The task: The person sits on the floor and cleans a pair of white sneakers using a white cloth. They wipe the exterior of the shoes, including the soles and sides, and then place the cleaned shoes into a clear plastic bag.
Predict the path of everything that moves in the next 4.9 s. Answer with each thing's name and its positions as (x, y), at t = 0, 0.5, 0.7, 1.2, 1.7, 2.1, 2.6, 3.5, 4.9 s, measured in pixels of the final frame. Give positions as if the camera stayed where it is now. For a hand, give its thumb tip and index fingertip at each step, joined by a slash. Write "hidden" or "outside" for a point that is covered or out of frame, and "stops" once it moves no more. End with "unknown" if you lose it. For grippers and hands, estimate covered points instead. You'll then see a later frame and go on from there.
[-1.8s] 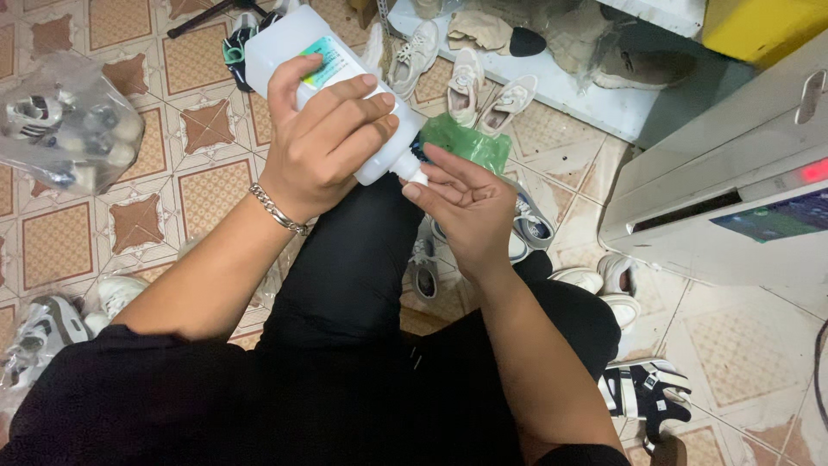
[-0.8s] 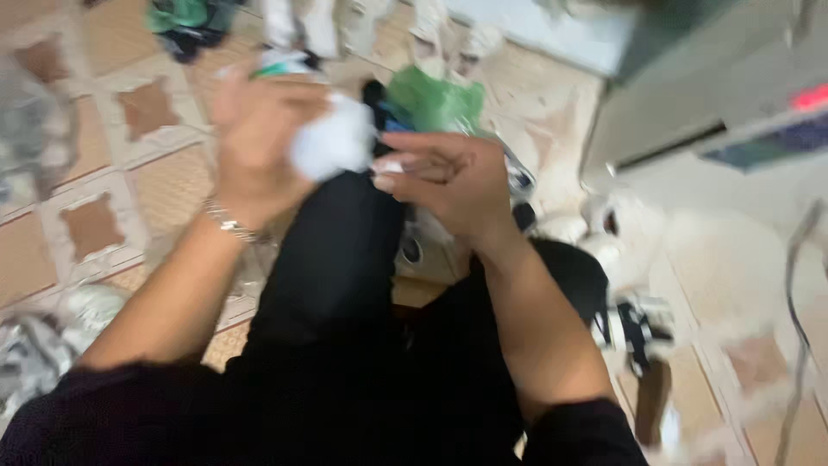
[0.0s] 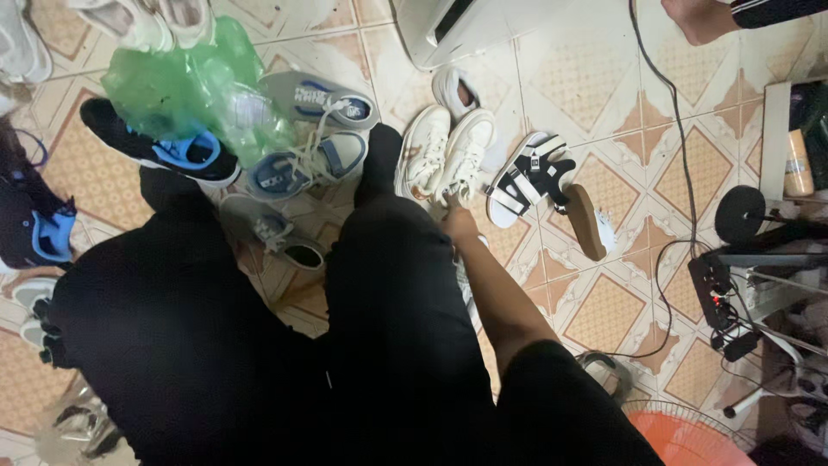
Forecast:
small white cleaning cloth wad: hidden hidden hidden outside (454, 433) outside (456, 402) (441, 430) (427, 462)
white sneaker with gold logo: (466, 158) (477, 225) (511, 320) outside outside outside outside outside outside
left hand: (143, 334)/(147, 332) (61, 322)/(53, 333) (38, 347)/(37, 350) outside outside outside (414, 387)/(372, 402) (418, 413)/(383, 416) (424, 435)/(394, 429)
right hand: (438, 217)/(442, 189) (490, 256)/(491, 224) (539, 358)/(556, 336) outside (448, 433)/(456, 429) outside (467, 408)/(463, 397) (445, 432)/(445, 433) (431, 465)/(432, 459)

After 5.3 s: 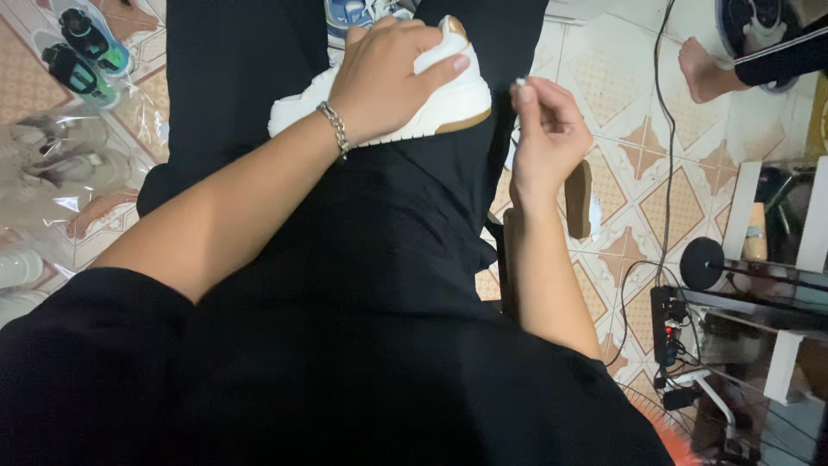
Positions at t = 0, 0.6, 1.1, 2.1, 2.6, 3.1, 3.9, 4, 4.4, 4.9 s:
small white cleaning cloth wad: (520, 83) (492, 93) (493, 94) (455, 111) (461, 106) (457, 102) (466, 102) (466, 102) (457, 117) (458, 132)
white sneaker with gold logo: (395, 93) (394, 85) (393, 87) (388, 86) (387, 87) (385, 85) (392, 78) (388, 88) (393, 93) (418, 107)
left hand: (465, 61)/(428, 79) (459, 49)/(421, 74) (457, 52)/(426, 72) (457, 50)/(431, 64) (458, 50)/(432, 67) (460, 50)/(435, 68) (394, 113)/(377, 3) (351, 178)/(337, 46) (385, 158)/(345, 81) (425, 179)/(383, 127)
right hand: (524, 89)/(527, 84) (493, 96)/(488, 102) (496, 94)/(493, 101) (468, 109)/(462, 117) (470, 102)/(466, 111) (469, 99)/(464, 109) (478, 102)/(474, 107) (479, 102)/(476, 107) (467, 117)/(470, 124) (460, 133)/(462, 138)

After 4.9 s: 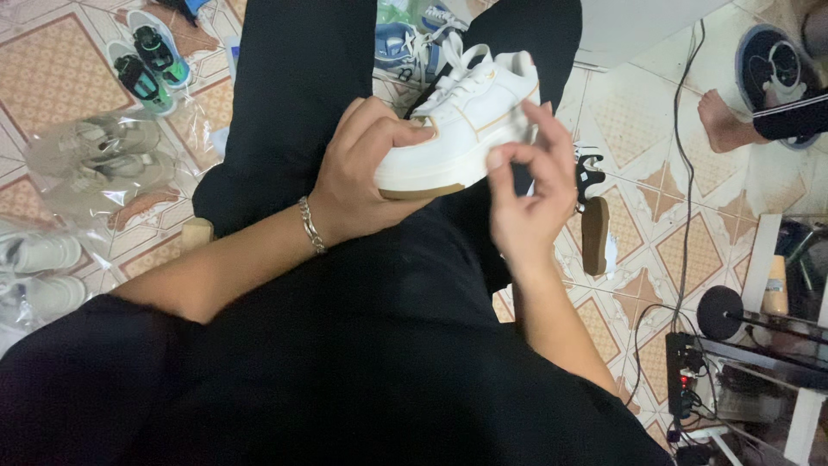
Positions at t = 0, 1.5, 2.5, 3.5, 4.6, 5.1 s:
small white cleaning cloth wad: (492, 153) (475, 152) (493, 141) (480, 139) (475, 145) (471, 146)
white sneaker with gold logo: (459, 127) (457, 125) (455, 127) (455, 97) (470, 87) (466, 84)
left hand: (459, 191)/(427, 141) (446, 188)/(412, 147) (446, 193)/(412, 152) (452, 170)/(422, 151) (471, 148)/(463, 106) (470, 145)/(446, 123)
right hand: (494, 153)/(494, 159) (478, 151)/(481, 157) (498, 136)/(499, 145) (489, 141)/(489, 140) (479, 143)/(477, 146) (474, 146)/(474, 146)

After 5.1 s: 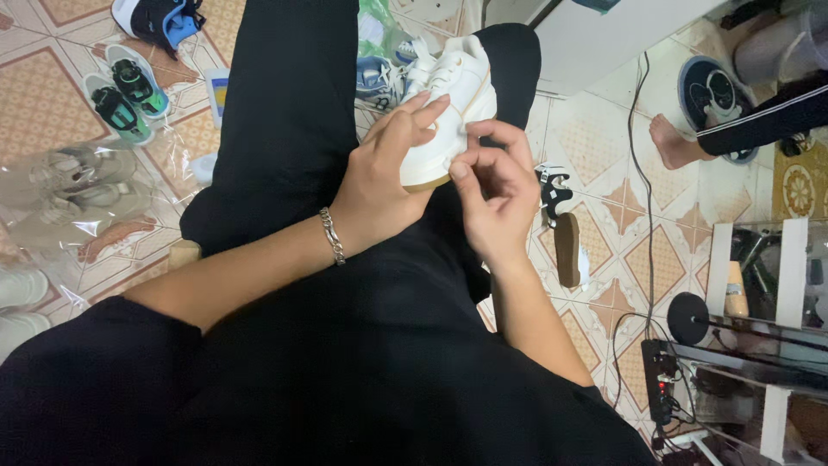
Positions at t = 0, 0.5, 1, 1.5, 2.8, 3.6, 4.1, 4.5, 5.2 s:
small white cleaning cloth wad: (453, 164) (449, 169) (497, 171) (495, 185) (634, 143) (471, 143) (445, 149) (440, 149) (422, 155)
white sneaker with gold logo: (446, 110) (444, 110) (468, 120) (478, 116) (525, 103) (409, 133) stops
left hand: (452, 164)/(430, 144) (439, 166)/(434, 147) (475, 193)/(469, 127) (490, 189)/(495, 119) (482, 142)/(491, 46) (383, 175)/(392, 95) (385, 172)/(395, 96) (387, 173)/(393, 94) (386, 178)/(395, 103)
right hand: (456, 164)/(456, 164) (450, 167)/(454, 168) (500, 167)/(501, 173) (496, 177)/(494, 187) (639, 142)/(640, 142) (475, 144)/(472, 151) (453, 150)/(449, 154) (449, 147)/(447, 152) (429, 154)/(430, 161)

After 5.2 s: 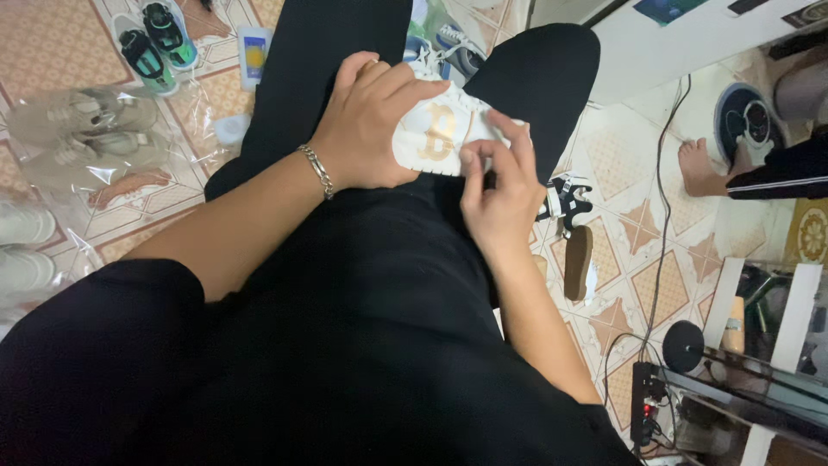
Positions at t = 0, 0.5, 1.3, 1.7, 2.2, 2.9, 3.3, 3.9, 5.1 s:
small white cleaning cloth wad: (464, 150) (472, 151) (535, 148) (518, 154) (518, 158) (505, 157) (531, 142) (465, 171) (487, 166)
white sneaker with gold logo: (446, 127) (442, 128) (447, 133) (450, 136) (450, 133) (447, 129) (446, 119) (490, 132) (482, 126)
left hand: (419, 167)/(444, 90) (425, 162)/(442, 90) (421, 159)/(456, 86) (438, 160)/(458, 88) (416, 153)/(452, 90) (410, 163)/(449, 82) (397, 170)/(408, 83) (473, 176)/(448, 141) (454, 186)/(442, 119)
right hand: (472, 150)/(471, 158) (484, 151)/(480, 154) (542, 152)/(540, 154) (521, 153)/(520, 158) (523, 157)/(516, 163) (513, 157)/(507, 162) (540, 143)/(535, 148) (468, 169)/(465, 176) (493, 164)/(488, 175)

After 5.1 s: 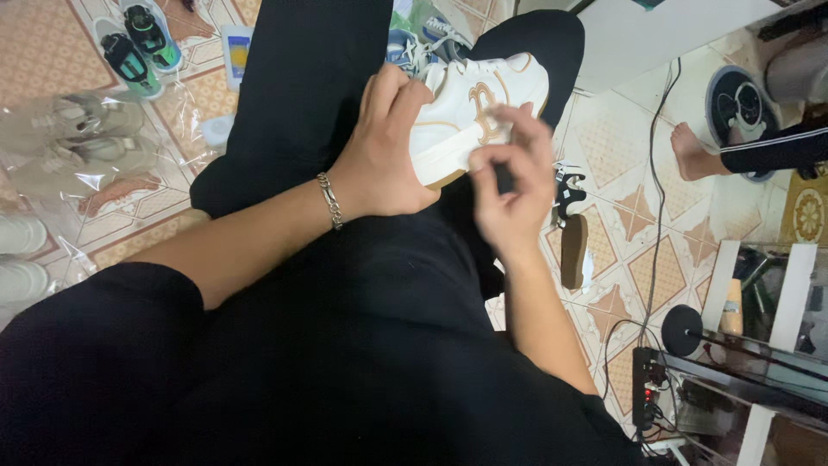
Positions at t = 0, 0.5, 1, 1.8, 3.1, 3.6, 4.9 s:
small white cleaning cloth wad: (474, 157) (466, 164) (451, 181) (496, 155) (570, 141) hidden hidden
white sneaker with gold logo: (468, 116) (472, 111) (469, 113) (472, 115) (494, 135) (475, 145) (461, 150)
left hand: (443, 178)/(427, 111) (461, 167)/(436, 89) (459, 169)/(423, 111) (480, 168)/(424, 125) (441, 196)/(466, 203) (425, 167)/(434, 162) (404, 133)/(408, 144)
right hand: (480, 154)/(476, 165) (464, 162)/(466, 168) (454, 178)/(453, 182) (502, 157)/(501, 157) (578, 147)/(606, 143) (568, 128)/(567, 124) (519, 147)/(520, 134)

